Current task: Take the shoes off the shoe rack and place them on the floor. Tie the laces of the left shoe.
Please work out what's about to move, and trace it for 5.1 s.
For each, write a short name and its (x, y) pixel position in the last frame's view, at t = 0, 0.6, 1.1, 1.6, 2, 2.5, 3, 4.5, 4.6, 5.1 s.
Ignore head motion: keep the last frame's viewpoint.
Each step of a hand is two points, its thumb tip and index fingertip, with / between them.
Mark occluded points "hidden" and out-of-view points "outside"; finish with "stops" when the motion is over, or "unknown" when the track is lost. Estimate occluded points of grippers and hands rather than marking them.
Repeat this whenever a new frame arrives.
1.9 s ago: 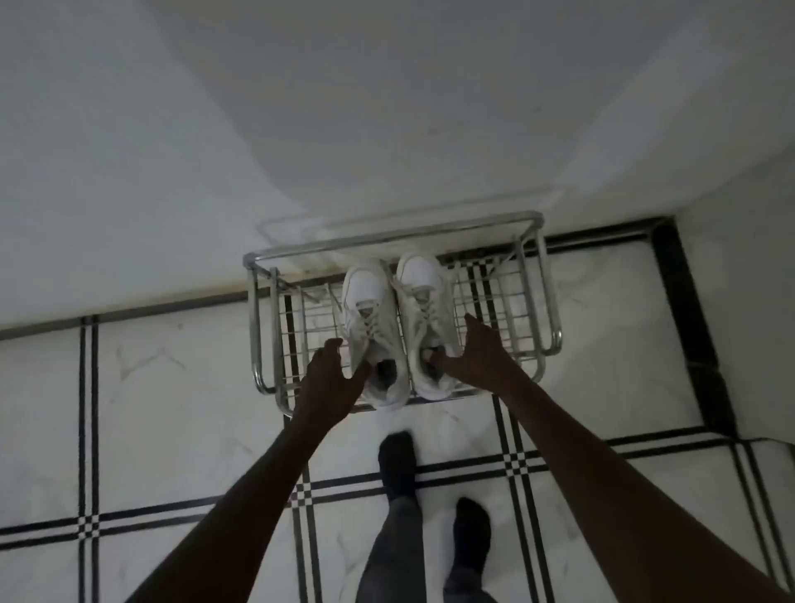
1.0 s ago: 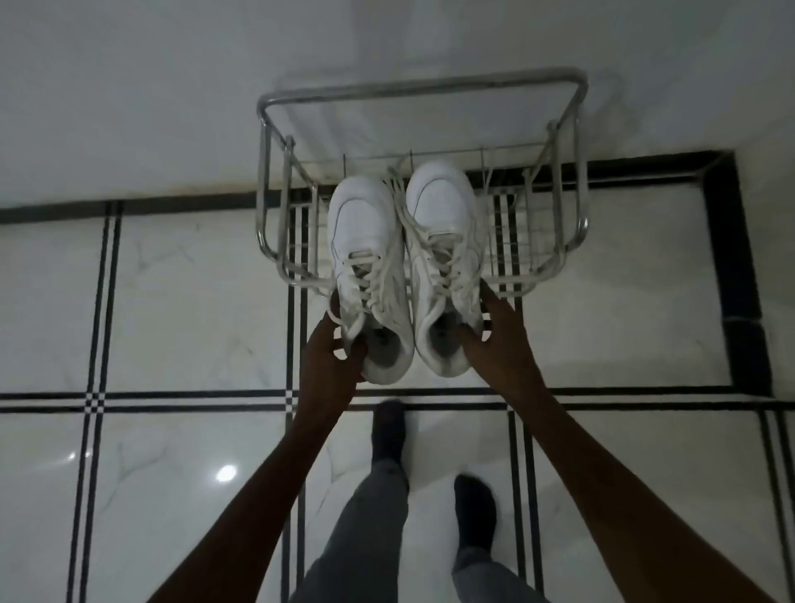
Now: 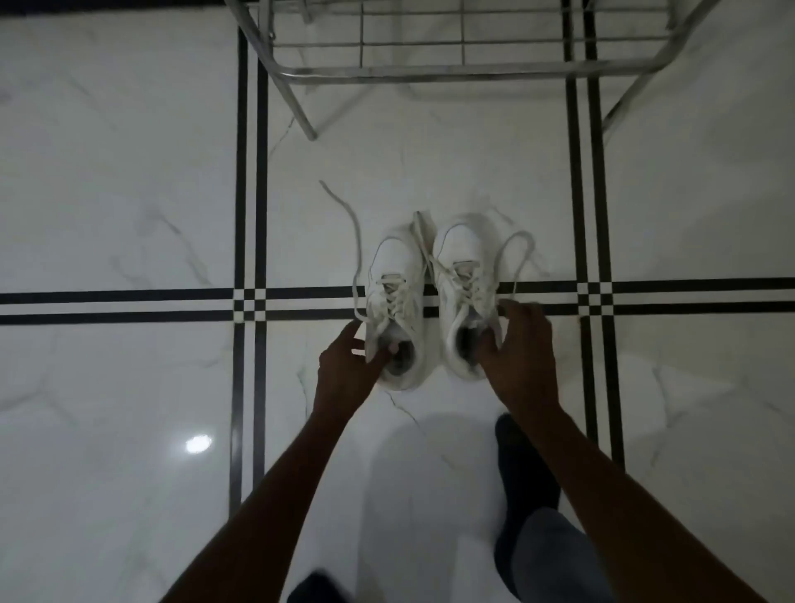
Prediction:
white left sneaker: (396, 307) (392, 316) (377, 323) (374, 327) (375, 324) (363, 348) (365, 345) (368, 336) (370, 336) (373, 324)
left hand: (394, 343)/(374, 316) (377, 310)/(370, 316) (344, 298)/(339, 310) (361, 311)/(357, 314) (348, 309)/(344, 314) (322, 263)/(341, 269) (332, 265)/(359, 291) (334, 279)/(353, 294) (340, 277)/(359, 288) (310, 296)/(315, 310)
right hand: (478, 332)/(495, 312) (411, 305)/(408, 303) (408, 301)/(415, 304) (380, 304)/(390, 305) (395, 302)/(400, 306) (337, 304)/(330, 298) (352, 304)/(361, 316) (365, 298)/(377, 297) (365, 297)/(378, 294) (413, 286)/(440, 270)

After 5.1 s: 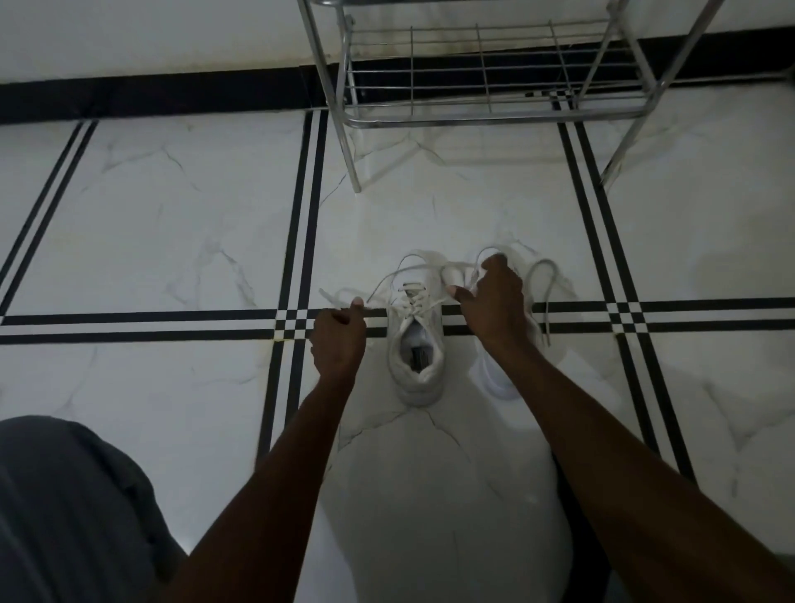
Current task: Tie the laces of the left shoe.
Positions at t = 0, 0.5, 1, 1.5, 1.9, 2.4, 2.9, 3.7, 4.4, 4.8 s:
left hand: (357, 299)/(357, 320) (383, 325)/(396, 309) (357, 340)/(377, 320) (371, 327)/(379, 336) (372, 283)/(390, 303) (359, 297)/(366, 311) (389, 319)/(387, 322) (392, 275)/(407, 281) (398, 290)/(395, 278) (399, 289)/(385, 269)
right hand: (455, 288)/(479, 274) (441, 316)/(424, 310) (456, 316)/(449, 319) (453, 313)/(455, 319) (451, 261)/(437, 279) (452, 273)/(449, 291) (439, 312)/(443, 304) (431, 275)/(414, 269) (415, 287)/(409, 284) (414, 278)/(408, 274)

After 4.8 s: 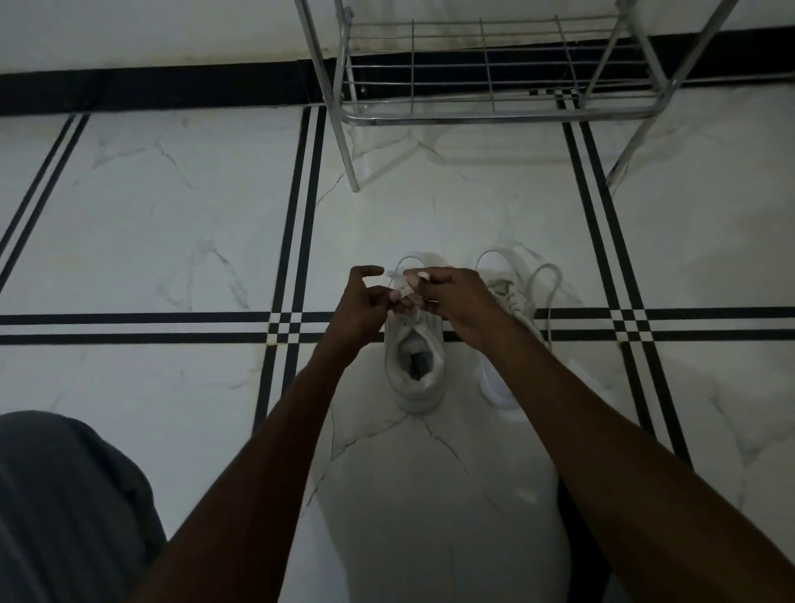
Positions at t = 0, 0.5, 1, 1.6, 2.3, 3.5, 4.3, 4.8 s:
white left sneaker: (415, 334) (415, 335) (413, 333) (413, 332) (413, 333) (397, 333) stops
left hand: (396, 293)/(382, 272) (397, 298)/(405, 271) (374, 324)/(370, 323) (361, 331)/(357, 328) (372, 323)/(363, 325) (352, 344)/(370, 330) (369, 323)/(368, 318) (366, 320)/(369, 320)
right hand: (412, 283)/(406, 278) (414, 293)/(414, 289) (463, 306)/(474, 304) (475, 318)/(471, 312) (425, 300)/(430, 301) (469, 321)/(467, 317) (423, 323)/(420, 316) (424, 317)/(420, 317)

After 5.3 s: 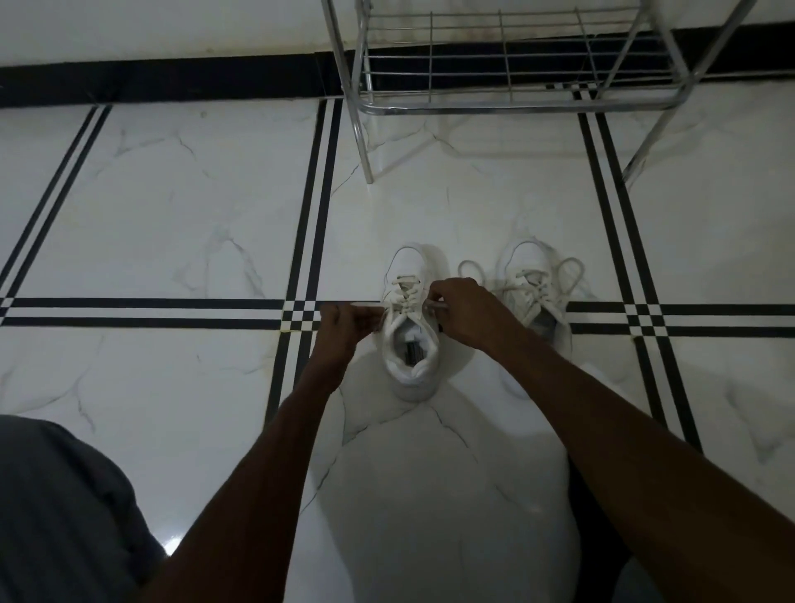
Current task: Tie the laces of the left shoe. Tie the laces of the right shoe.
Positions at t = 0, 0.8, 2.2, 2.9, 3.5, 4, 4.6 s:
white right sneaker: (534, 318) (534, 318) (561, 313) (535, 309) (525, 317) (549, 315) (533, 316)
left hand: (351, 310)/(370, 318) (366, 324)/(379, 318) (524, 296)/(514, 320) (501, 286)/(494, 292) (476, 295)/(477, 299) (505, 214)/(516, 234) (496, 253)/(501, 249)
right hand: (439, 312)/(439, 313) (451, 326)/(446, 329) (570, 267)/(576, 298) (530, 293)/(529, 290) (523, 293)/(523, 287) (494, 269)/(484, 273) (528, 257)/(534, 250)

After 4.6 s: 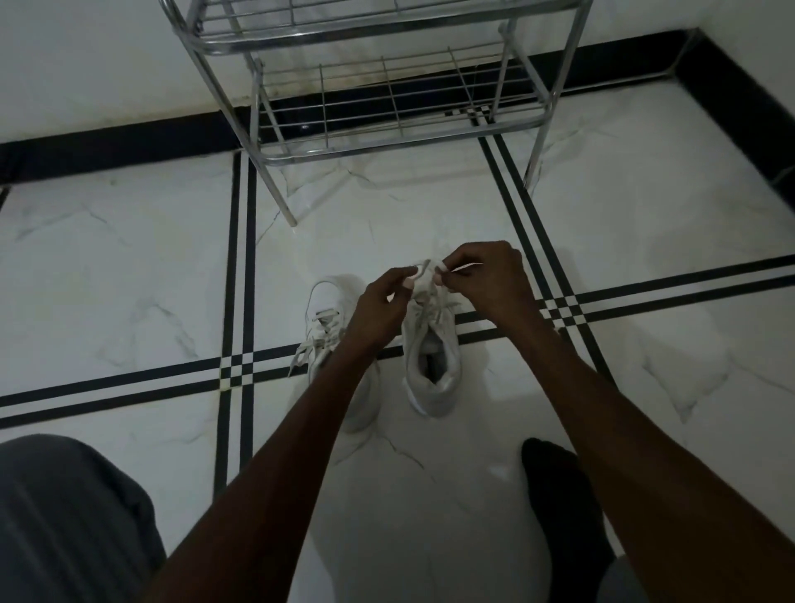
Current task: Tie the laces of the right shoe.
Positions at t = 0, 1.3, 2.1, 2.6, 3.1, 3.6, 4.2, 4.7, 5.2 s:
left hand: (410, 278)/(417, 273) (397, 261)/(415, 291) (381, 285)/(391, 295) (401, 320)/(400, 304) (389, 332)/(399, 322) (371, 353)/(386, 342) (386, 350)/(393, 338) (390, 301)/(394, 321) (410, 278)/(421, 284)
right hand: (438, 278)/(442, 270) (417, 274)/(425, 270) (436, 275)/(442, 285) (461, 310)/(483, 281) (460, 308)/(453, 308) (471, 325)/(466, 329) (465, 325)/(456, 326) (472, 296)/(464, 312) (449, 278)/(434, 260)

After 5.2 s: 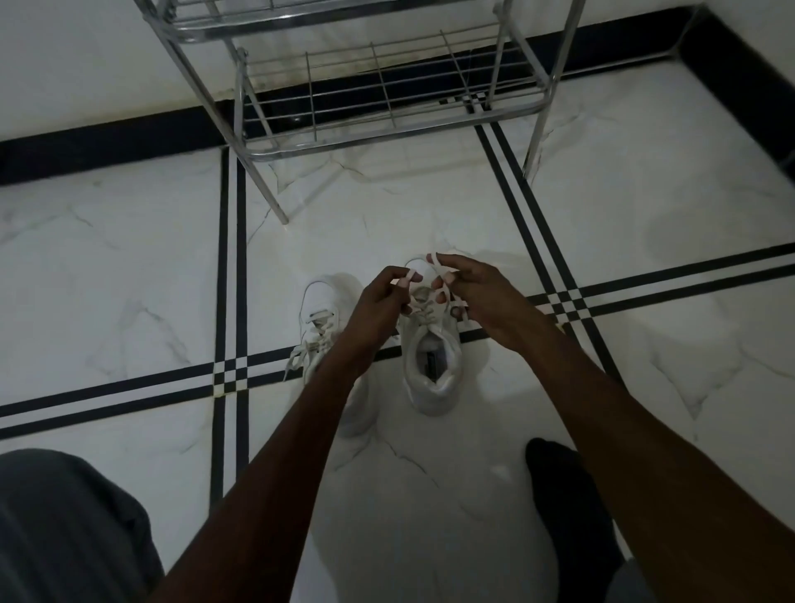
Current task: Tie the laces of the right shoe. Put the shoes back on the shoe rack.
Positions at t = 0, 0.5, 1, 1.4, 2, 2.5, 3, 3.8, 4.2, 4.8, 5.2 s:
left hand: (406, 277)/(418, 283) (402, 284)/(416, 271) (408, 287)/(412, 277) (410, 291)/(409, 290) (404, 302)/(396, 293) (405, 303)/(418, 280) (363, 337)/(374, 330) (369, 334)/(380, 305) (389, 347)/(402, 334) (379, 358)/(383, 350) (370, 319)/(370, 300)
right hand: (447, 276)/(431, 257) (435, 285)/(441, 283) (428, 286)/(431, 274) (423, 292)/(419, 283) (427, 301)/(424, 292) (425, 289)/(429, 283) (486, 318)/(495, 316) (484, 316)/(486, 300) (455, 325)/(451, 317) (487, 337)/(474, 337) (451, 327)/(455, 327)

